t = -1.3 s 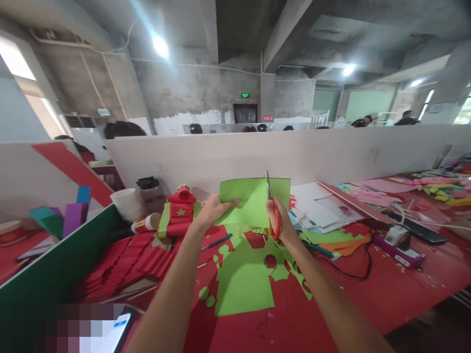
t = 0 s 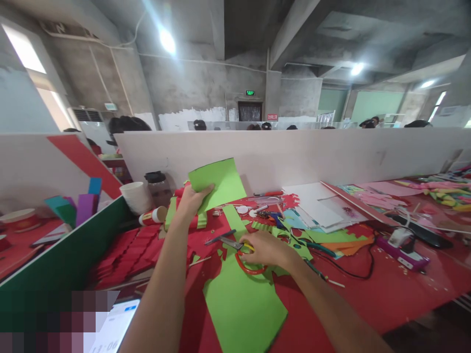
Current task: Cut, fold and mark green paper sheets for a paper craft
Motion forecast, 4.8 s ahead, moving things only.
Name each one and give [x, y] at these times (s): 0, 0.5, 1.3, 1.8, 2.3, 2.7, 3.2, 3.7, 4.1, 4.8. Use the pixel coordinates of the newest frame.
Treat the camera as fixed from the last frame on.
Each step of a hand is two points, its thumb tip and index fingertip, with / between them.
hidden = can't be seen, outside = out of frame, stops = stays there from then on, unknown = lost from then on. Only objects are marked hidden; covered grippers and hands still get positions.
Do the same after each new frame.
orange and yellow scissors: [246, 253] [246, 251] [257, 258] stops
stack of green paper squares: [218, 183] [221, 187] [226, 190] [224, 190] [234, 202] [246, 218] [248, 226] [248, 225] [248, 225] [252, 220]
green paper offcut sheet: [245, 310] [245, 310] [243, 314] [261, 245] [306, 216] [315, 220] stops
left hand: [216, 186]/[213, 182] [220, 189]/[217, 185] [224, 191]/[221, 188] [221, 191]/[219, 187] [232, 200]/[231, 196] [245, 215]/[245, 211] [242, 223]/[242, 221] [240, 218]/[237, 216] [237, 218]/[231, 223] [236, 220]/[233, 209]
right hand: [243, 257]/[240, 245] [240, 264]/[236, 249] [225, 290]/[226, 283] [261, 218]/[255, 213] [307, 201]/[308, 193] [264, 202]/[264, 196] [262, 210]/[266, 213] [263, 214]/[268, 216] [264, 215]/[266, 215] [266, 210]/[269, 212]

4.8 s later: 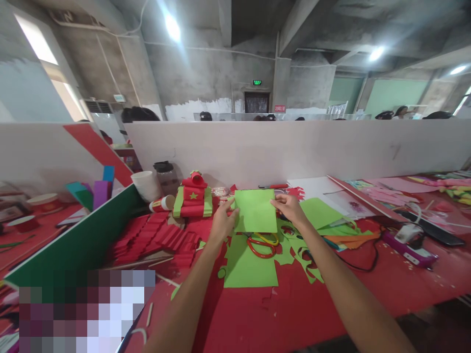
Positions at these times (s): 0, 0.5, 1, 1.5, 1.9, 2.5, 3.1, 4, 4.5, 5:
left hand: [239, 210]/[237, 200] [243, 212]/[240, 199] [238, 206]/[233, 201] [239, 206]/[234, 205] [240, 207]/[235, 205] [240, 207]/[235, 199] [241, 206]/[239, 204] [243, 208]/[239, 210] [247, 210]/[242, 214] [250, 211]/[247, 208]
right hand: [270, 201]/[272, 203] [271, 200]/[273, 201] [271, 199]/[269, 200] [271, 202]/[267, 197] [270, 204]/[266, 196] [272, 201]/[275, 195] [272, 198]/[274, 193] [274, 196]/[272, 191] [270, 200]/[266, 192] [274, 194]/[272, 187]

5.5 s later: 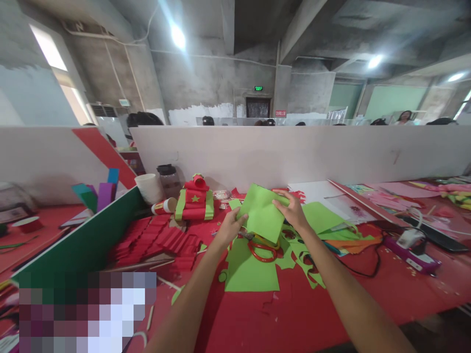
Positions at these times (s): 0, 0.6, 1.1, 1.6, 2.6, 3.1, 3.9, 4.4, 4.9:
stack of green paper squares: [263, 214] [257, 207] [254, 209] [254, 208] [250, 213] [245, 222] [245, 232] [247, 223] [237, 192]
green paper offcut sheet: [321, 217] [321, 217] [321, 217] [321, 217] [321, 217] [321, 217] [308, 194] [292, 180] [276, 191]
narrow green paper strip: hidden hidden hidden hidden hidden hidden hidden [291, 211] [270, 224]
left hand: [251, 215]/[249, 217] [245, 210]/[243, 208] [242, 209]/[240, 212] unknown
right hand: [274, 201]/[273, 191] [272, 203]/[271, 201] [271, 204]/[272, 202] [273, 202]/[274, 201] [272, 204]/[272, 201] [290, 206]/[293, 200] [312, 193]/[309, 187] [297, 191]/[299, 186] [277, 200]/[278, 196]

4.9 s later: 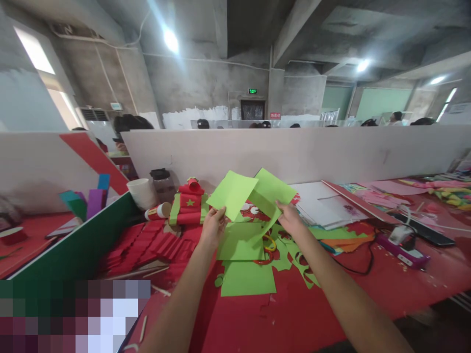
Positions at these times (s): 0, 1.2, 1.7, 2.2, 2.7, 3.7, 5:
stack of green paper squares: [233, 195] [250, 200] [242, 202] [249, 241] [250, 245] [247, 244] [230, 199]
green paper offcut sheet: [271, 193] [264, 207] [261, 200] [257, 193] [253, 185] [281, 185] hidden
narrow green paper strip: [266, 227] [233, 265] hidden hidden hidden hidden hidden
left hand: [227, 209]/[220, 214] [240, 212]/[231, 214] [228, 212]/[227, 216] [243, 213]/[246, 212] [256, 220]/[256, 226] [222, 225]/[226, 217] [223, 208]/[208, 194]
right hand: [272, 202]/[273, 197] [260, 220]/[257, 212] unknown

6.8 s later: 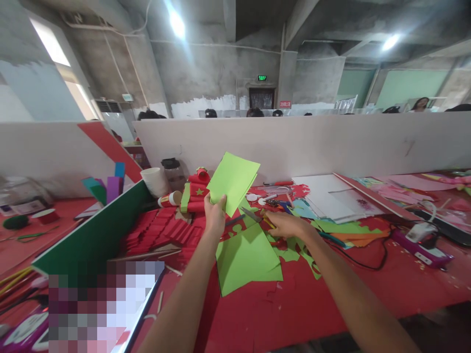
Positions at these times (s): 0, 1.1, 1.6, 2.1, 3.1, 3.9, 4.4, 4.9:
orange and yellow scissors: [266, 224] [272, 239] stops
stack of green paper squares: [233, 181] [261, 201] [259, 206] [259, 213] [262, 215] [266, 215] [260, 201] [270, 199]
left hand: [226, 197]/[215, 190] [246, 203]/[235, 187] [253, 205]/[244, 192] [255, 208]/[249, 196] [249, 202]/[248, 195] [253, 205]/[251, 196] [243, 199]/[242, 195] [255, 216]/[248, 215]
right hand: [271, 234]/[262, 219] [289, 184]/[279, 187] [269, 201]/[269, 195] [265, 205]/[268, 193] [267, 202]/[267, 196] [271, 196]/[275, 187] [275, 192]/[275, 189] [276, 194]/[277, 192]

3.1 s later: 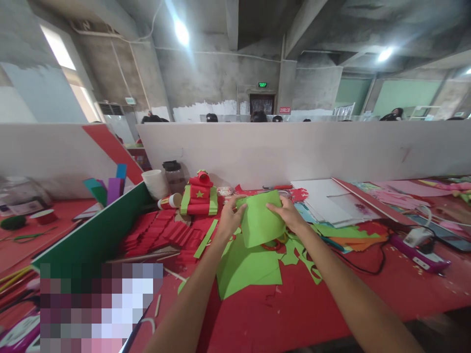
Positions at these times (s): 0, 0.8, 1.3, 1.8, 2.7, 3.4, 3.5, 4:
stack of green paper squares: [261, 218] [265, 218] [259, 203] [269, 201] [272, 200] [273, 200] [273, 200] [272, 205]
green paper offcut sheet: [245, 265] [245, 265] [245, 265] [245, 265] [246, 264] [246, 268] [247, 270] [255, 252]
left hand: [248, 205]/[248, 198] [252, 207]/[251, 199] [243, 201]/[241, 197] [254, 218]/[247, 218] [247, 250]/[244, 238] [245, 243]/[248, 238] [243, 242]/[247, 242] [258, 221]/[254, 223]
right hand: [266, 205]/[267, 199] [271, 199]/[275, 190] [275, 194]/[274, 192] [275, 197]/[276, 195] [278, 196]/[279, 193] [279, 196]/[280, 195] [280, 195]/[281, 194] [278, 199]/[278, 197]

